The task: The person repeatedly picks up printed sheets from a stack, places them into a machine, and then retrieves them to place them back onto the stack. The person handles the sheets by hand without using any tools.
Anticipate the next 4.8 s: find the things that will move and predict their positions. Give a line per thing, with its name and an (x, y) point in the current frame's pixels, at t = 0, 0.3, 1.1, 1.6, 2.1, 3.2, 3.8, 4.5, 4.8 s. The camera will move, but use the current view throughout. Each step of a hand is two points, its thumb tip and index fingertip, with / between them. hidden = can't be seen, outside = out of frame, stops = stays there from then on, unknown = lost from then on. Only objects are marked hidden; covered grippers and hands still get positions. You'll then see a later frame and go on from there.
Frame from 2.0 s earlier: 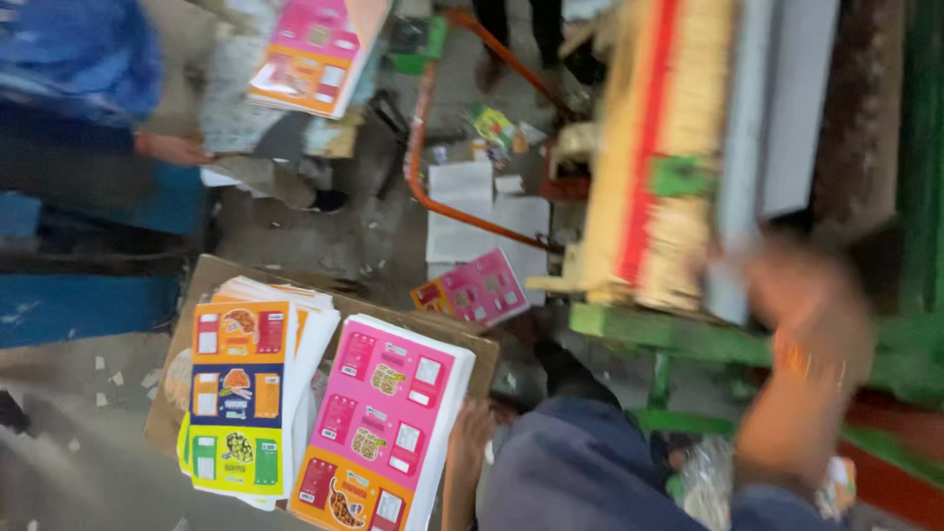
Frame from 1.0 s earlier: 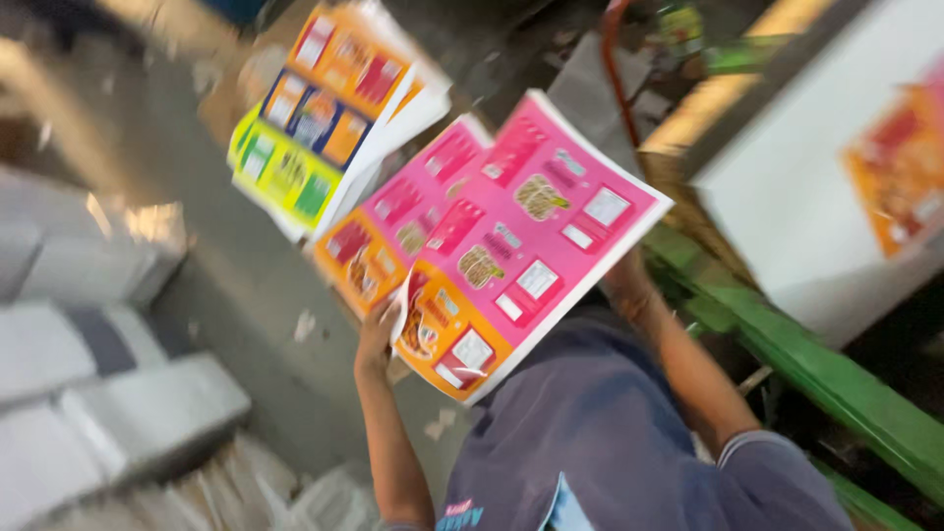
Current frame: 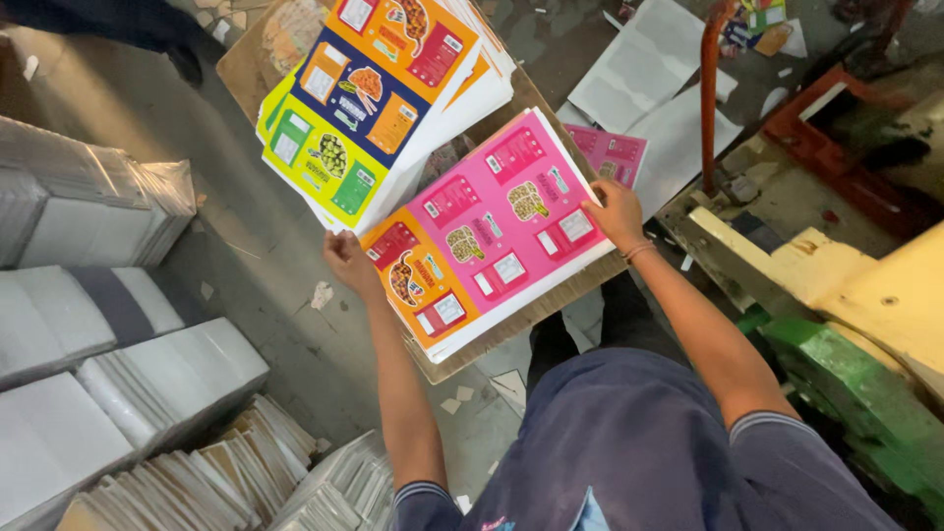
pink and orange printed sheet: (484, 236) (483, 228) (434, 221) (434, 221) hidden hidden hidden hidden hidden
pink and orange printed sheet: hidden hidden (810, 186) (554, 225) (496, 231) (471, 233) stops
left hand: (345, 228)/(323, 225) (443, 258)/(409, 251) (639, 298)/(642, 245) (465, 303)/(453, 282) (412, 283)/(387, 272) (630, 270)/(640, 252) (604, 296)/(609, 285) (634, 297)/(637, 283) (594, 324)/(598, 301)
right hand: (576, 198)/(588, 181) (574, 218)/(595, 178) (696, 249)/(724, 219) (721, 178)/(656, 185) (597, 193)/(624, 170) outside (785, 306)/(787, 298) (693, 314)/(698, 297) (658, 351)/(679, 339)

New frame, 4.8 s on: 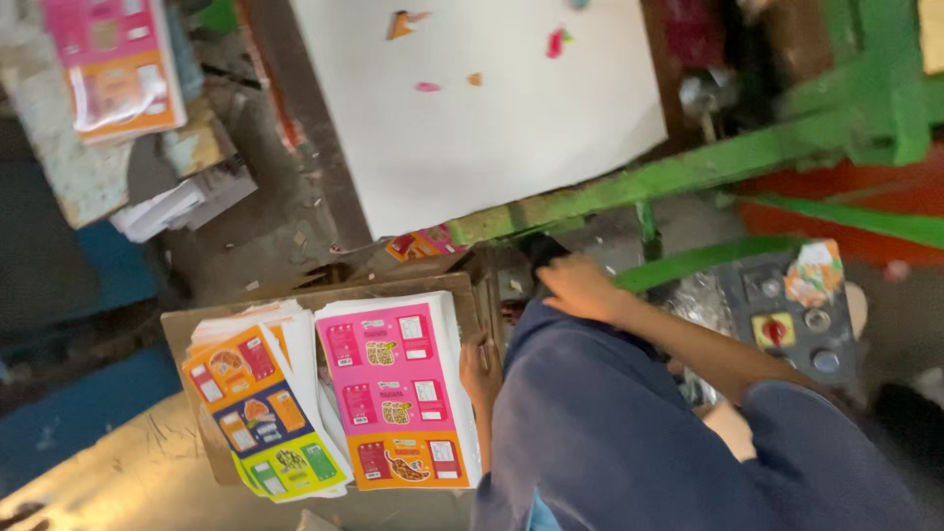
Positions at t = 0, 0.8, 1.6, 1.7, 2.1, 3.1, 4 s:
left hand: (498, 343)/(480, 330) (459, 358)/(438, 350) (423, 283)/(419, 276) (423, 283)/(419, 276) (422, 276)/(418, 270) (422, 283)/(416, 274) (451, 390)/(417, 422)
right hand: (545, 305)/(548, 279) (576, 272)/(587, 254) (583, 251)/(587, 233) (583, 251)/(587, 233) (576, 252)/(580, 236) (579, 237)/(584, 222) (571, 247)/(576, 233)

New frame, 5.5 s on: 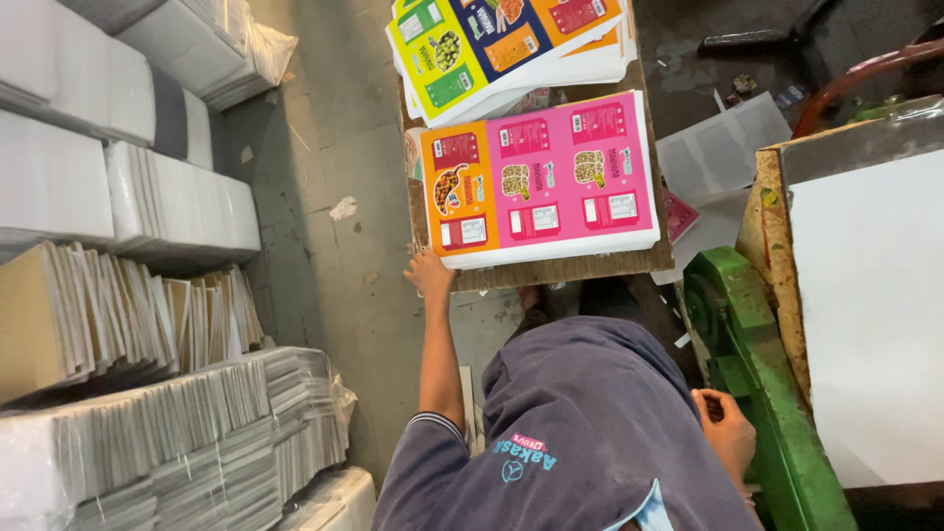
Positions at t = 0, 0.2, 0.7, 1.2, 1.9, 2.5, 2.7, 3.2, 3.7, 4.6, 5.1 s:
left hand: (455, 261)/(428, 246) (452, 256)/(427, 247) (459, 266)/(424, 250) (449, 258)/(420, 251) (445, 250)/(421, 246) (453, 257)/(425, 248) (456, 257)/(424, 248) (461, 257)/(426, 250) (465, 272)/(428, 251) (432, 249)/(452, 235) (451, 236)/(438, 241)
right hand: (695, 392)/(703, 393) (697, 396)/(703, 396) (711, 397)/(717, 393) (711, 396)/(717, 394) (714, 389)/(718, 393) (718, 392)/(719, 398) (719, 393)/(721, 400) (719, 390)/(724, 395) (725, 402)/(729, 403) (715, 413)/(720, 410) (696, 425)/(704, 411)

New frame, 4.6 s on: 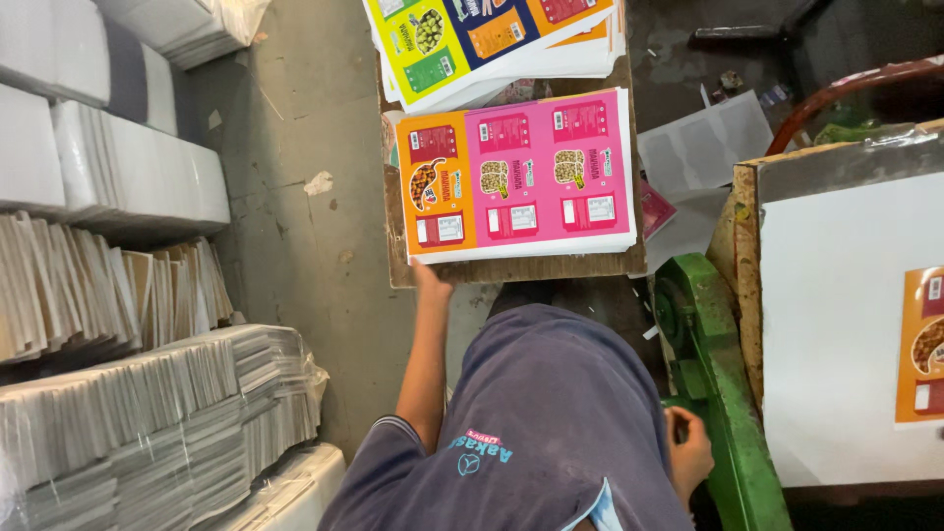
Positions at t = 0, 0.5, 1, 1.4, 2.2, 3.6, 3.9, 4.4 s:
pink and orange printed sheet: (923, 345) (923, 345) (923, 345) hidden hidden (543, 194) (538, 182) (525, 189)
left hand: (405, 238)/(428, 224) (425, 227)/(412, 231) (530, 229)/(510, 196) (535, 259)/(521, 215) (507, 256)/(507, 226) (423, 191)/(408, 166) (416, 198)/(399, 176) (418, 200)/(395, 179)
right hand: (672, 413)/(677, 410) (654, 423)/(663, 410) (653, 422)/(665, 417) (651, 417)/(660, 424) (634, 404)/(643, 402) (647, 209)/(664, 205) (645, 232)/(656, 230) (636, 264)/(637, 267)

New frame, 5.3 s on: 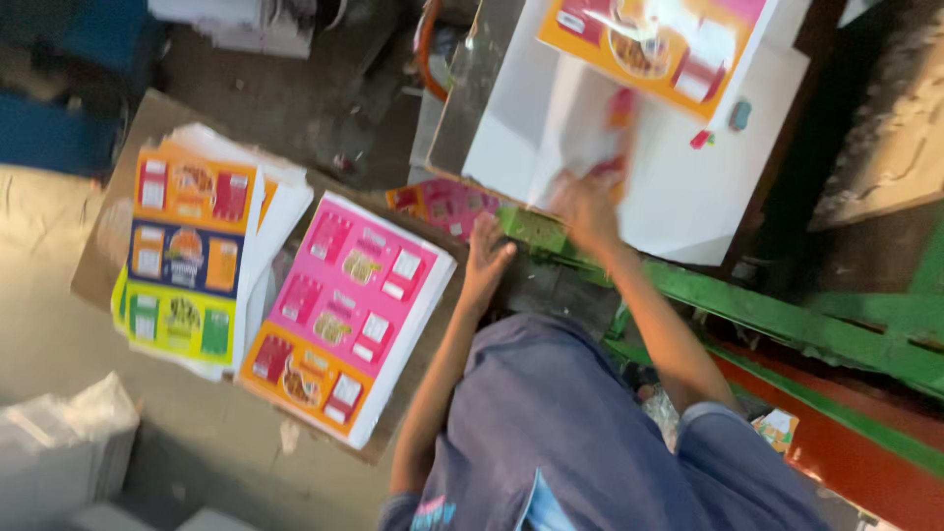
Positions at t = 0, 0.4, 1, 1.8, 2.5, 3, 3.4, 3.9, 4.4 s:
pink and orange printed sheet: (587, 140) (392, 239) (313, 330) (335, 303) (306, 303) (306, 303) hidden hidden hidden
pink and orange printed sheet: (661, 37) (661, 37) hidden hidden (525, 120) (375, 327) (336, 318) (346, 315) (343, 322)
left hand: (509, 247)/(486, 217) (362, 325)/(355, 303) (209, 401)/(213, 393) (359, 235)/(325, 212) (484, 227)/(471, 204) (283, 410)/(282, 405) (270, 395)/(250, 410) (351, 389)/(294, 392) (367, 336)/(335, 330)
right hand: (565, 197)/(559, 193) (532, 219)/(515, 220) (435, 254)/(443, 233) (476, 323)/(478, 300) (498, 219)/(496, 219) (477, 230)/(478, 223) (403, 230)/(400, 216) (432, 282)/(431, 229) (863, 92)/(905, 61)

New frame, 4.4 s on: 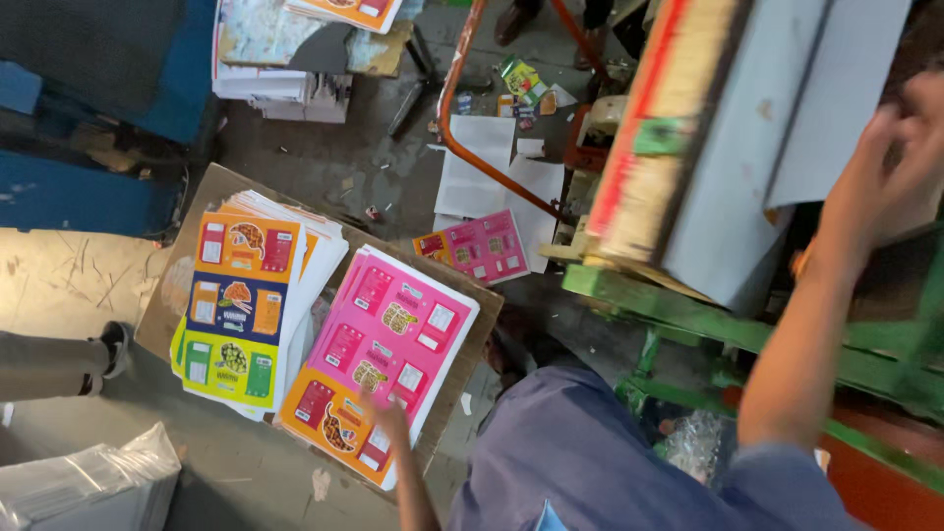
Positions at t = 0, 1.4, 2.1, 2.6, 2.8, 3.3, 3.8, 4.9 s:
pink and orange printed sheet: (841, 103) (404, 306) (372, 369) (374, 364) (374, 364) hidden hidden hidden
pink and orange printed sheet: hidden hidden hidden (753, 158) (574, 238) (390, 332) (391, 366) (373, 356)
pink and orange printed sheet: hidden hidden hidden hidden (702, 144) (702, 144) hidden (762, 183)
left hand: (398, 379)/(369, 374) (443, 405)/(402, 403) (305, 420)/(319, 423) (378, 373)/(351, 374) (515, 362)/(479, 327) (361, 447)/(355, 442) (356, 433)/(334, 450) (540, 338)/(533, 321)
right hand: (848, 135)/(885, 106) (459, 396)/(456, 400) (537, 367)/(538, 339) (751, 139)/(774, 122) (547, 254)/(557, 238) (483, 311)/(486, 278) (489, 387)/(495, 367) (741, 153)/(825, 135)

